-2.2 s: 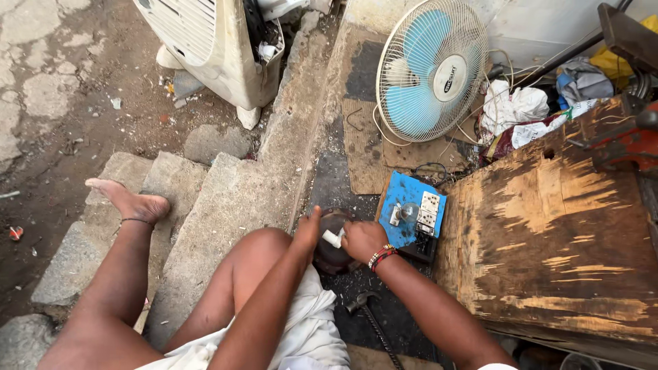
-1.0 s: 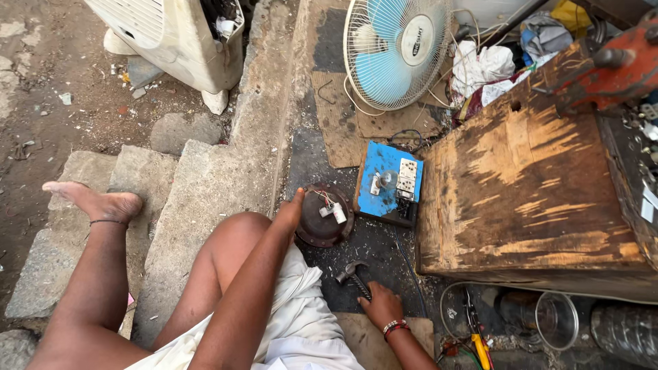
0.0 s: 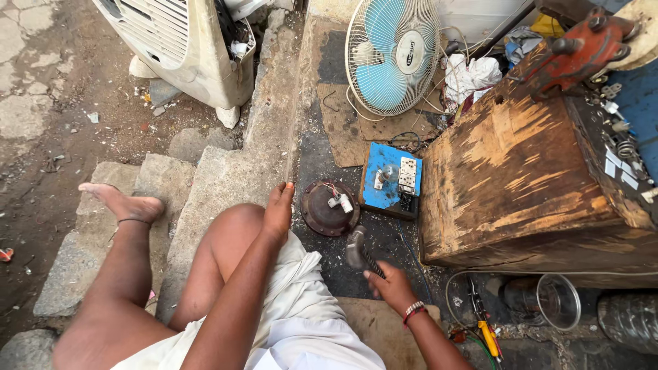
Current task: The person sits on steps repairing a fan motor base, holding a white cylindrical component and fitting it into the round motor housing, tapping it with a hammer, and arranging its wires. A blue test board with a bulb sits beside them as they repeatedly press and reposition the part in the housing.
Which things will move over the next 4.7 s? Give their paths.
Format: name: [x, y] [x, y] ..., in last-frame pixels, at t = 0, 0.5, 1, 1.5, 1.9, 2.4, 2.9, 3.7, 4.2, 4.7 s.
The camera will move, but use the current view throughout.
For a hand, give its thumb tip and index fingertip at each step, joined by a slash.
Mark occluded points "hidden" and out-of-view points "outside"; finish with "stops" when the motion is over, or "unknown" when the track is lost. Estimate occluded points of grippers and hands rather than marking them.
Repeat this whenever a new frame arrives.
claw hammer with steel rod handle: [376, 269] [341, 266] [338, 287] [329, 269] [322, 256] [355, 274] [363, 289] stops
left hand: [291, 177]/[288, 174] [155, 285]/[169, 264] [110, 333]/[126, 317] [96, 328]/[111, 312] [80, 330]/[96, 315] [125, 307]/[137, 292] [148, 302]/[156, 289] [179, 311]/[183, 301] [182, 311]/[186, 303] [212, 286]/[209, 276]
right hand: [366, 271]/[371, 269] [333, 268]/[341, 266] [294, 267]/[294, 262] [310, 275]/[316, 277] [317, 258]/[326, 259] [351, 277]/[360, 280] [344, 217]/[353, 210] [333, 200]/[338, 197] stops

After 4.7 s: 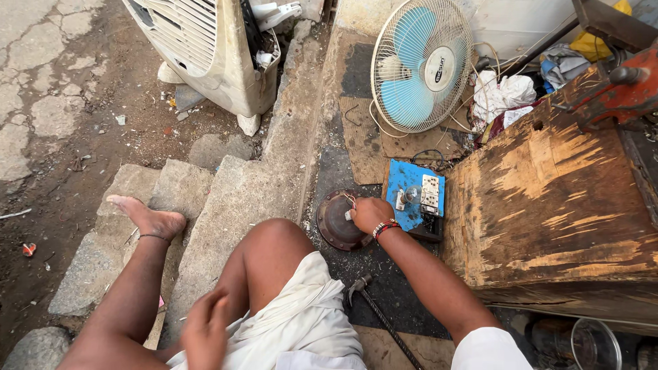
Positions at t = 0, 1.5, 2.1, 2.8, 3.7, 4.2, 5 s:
left hand: [223, 299]/[220, 289] [346, 274]/[343, 247] [348, 273]/[339, 254] stops
right hand: [351, 212]/[358, 210] [347, 227]/[358, 227] [359, 224]/[360, 212] [349, 223]/[357, 221] [354, 221]/[354, 218] [352, 226]/[357, 221] [354, 220]/[353, 216]

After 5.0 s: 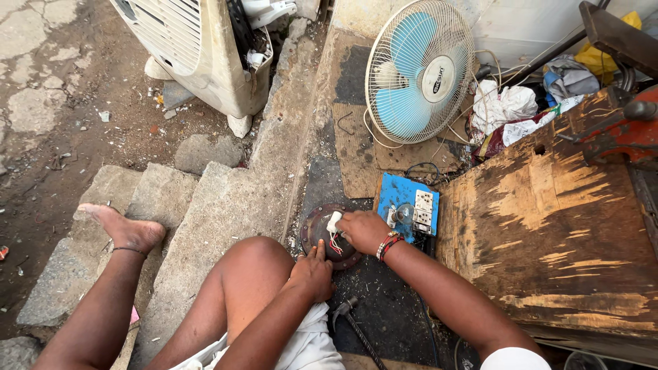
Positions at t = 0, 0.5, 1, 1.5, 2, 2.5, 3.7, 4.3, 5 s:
round brown fan motor with white capacitor: [332, 236] [331, 235] [330, 237] [333, 236] [334, 236] [330, 242] [293, 236] [295, 238] [287, 235]
claw hammer with steel rod handle: [360, 333] [360, 333] [360, 333] [360, 333] [354, 336] [359, 336] [361, 307] [384, 297] [370, 307]
left hand: [332, 288]/[325, 264] [331, 289]/[324, 266] [331, 290]/[325, 267] [333, 290]/[326, 268] [336, 254]/[325, 252] [336, 237]/[326, 232] [290, 228]/[279, 226] stops
right hand: [343, 232]/[343, 227] [346, 232]/[344, 230] [337, 235]/[346, 231] [359, 234]/[372, 248] [345, 343]/[357, 334] [346, 339]/[353, 339] [357, 282]/[346, 287] [393, 281]/[379, 281] [356, 300]/[357, 314]

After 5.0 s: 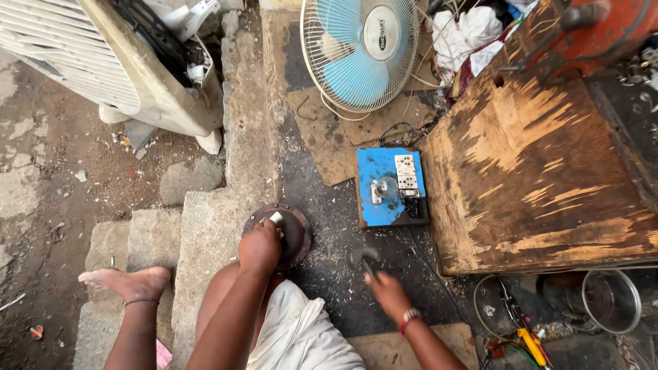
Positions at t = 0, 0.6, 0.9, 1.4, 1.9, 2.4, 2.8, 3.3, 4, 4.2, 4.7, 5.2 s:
round brown fan motor with white capacitor: [279, 235] [307, 235] [319, 237] [324, 236] [326, 235] [327, 232] stops
claw hammer with steel rod handle: [376, 280] [388, 320] [389, 317] [352, 327] stops
left hand: [280, 230]/[269, 231] [311, 232]/[307, 232] [326, 230]/[319, 231] [294, 222]/[288, 217] [305, 229]/[301, 229] [304, 230]/[301, 226] stops
right hand: [365, 274]/[371, 286] [378, 326]/[390, 324] [383, 327]/[392, 320] [341, 246]/[346, 232] [332, 229]/[332, 226] [334, 228]/[338, 224] [329, 224]/[345, 224] [337, 230]/[329, 219] [335, 222]/[330, 221] [333, 225]/[335, 221] [322, 227]/[339, 224] [337, 214]/[333, 210]

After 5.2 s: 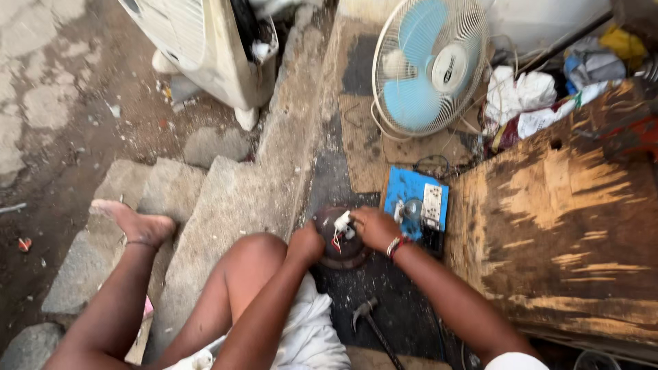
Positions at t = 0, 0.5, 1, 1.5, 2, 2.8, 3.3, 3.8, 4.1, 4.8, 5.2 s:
left hand: [316, 233]/[313, 225] [316, 236]/[313, 227] [317, 237]/[314, 231] [316, 235]/[313, 232] [316, 240]/[313, 233] [317, 239]/[310, 229] [316, 239]/[311, 229] [316, 240]/[312, 231] [320, 243]/[311, 230] [322, 245]/[314, 236] [322, 251]/[314, 240]
right hand: [354, 224]/[351, 218] [352, 236]/[348, 230] [344, 232]/[354, 230] [364, 217]/[372, 224] [353, 248]/[358, 219] [335, 244]/[347, 209] [348, 239]/[350, 221] [346, 235]/[352, 231] [343, 231]/[356, 238] [350, 235]/[348, 226] [358, 240]/[350, 233]

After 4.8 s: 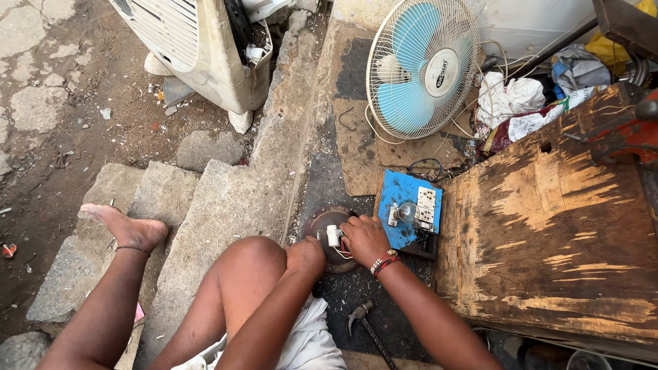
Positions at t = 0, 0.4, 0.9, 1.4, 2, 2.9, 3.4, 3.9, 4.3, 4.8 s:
claw hammer with steel rod handle: [374, 335] [374, 335] [374, 335] [374, 335] [377, 336] [374, 332] [387, 322] [387, 320] [395, 318] [407, 328]
left hand: [316, 248]/[308, 239] [315, 254]/[307, 243] [316, 254]/[307, 242] [318, 255]/[314, 249] [317, 251]/[314, 247] [323, 246]/[319, 240] [317, 255]/[312, 247] [314, 253]/[310, 236] [309, 253]/[304, 231] [306, 257]/[304, 231]
right hand: [344, 238]/[341, 229] [352, 243]/[344, 236] [352, 242]/[349, 235] [338, 227]/[353, 234] [367, 294]/[376, 293] [361, 328]/[370, 316] [372, 310]/[372, 316] [380, 288]/[377, 294] [408, 284]/[394, 287] [427, 298]/[413, 299]

